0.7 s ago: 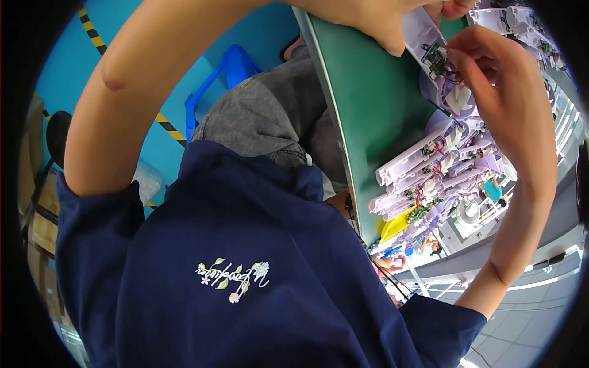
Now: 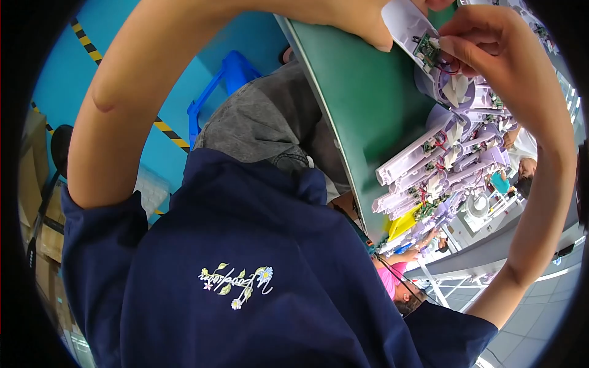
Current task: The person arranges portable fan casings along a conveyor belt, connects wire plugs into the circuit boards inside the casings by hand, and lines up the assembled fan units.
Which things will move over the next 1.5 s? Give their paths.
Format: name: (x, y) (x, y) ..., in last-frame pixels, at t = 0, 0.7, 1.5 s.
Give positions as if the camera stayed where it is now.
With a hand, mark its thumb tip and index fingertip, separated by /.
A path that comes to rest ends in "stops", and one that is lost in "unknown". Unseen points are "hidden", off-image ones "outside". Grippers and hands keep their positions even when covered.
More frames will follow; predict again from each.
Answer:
left hand: (384, 23)/outside (393, 39)/(438, 3) (408, 77)/(424, 49)
right hand: (443, 35)/(448, 40) (455, 43)/(456, 45) (401, 198)/(409, 197)

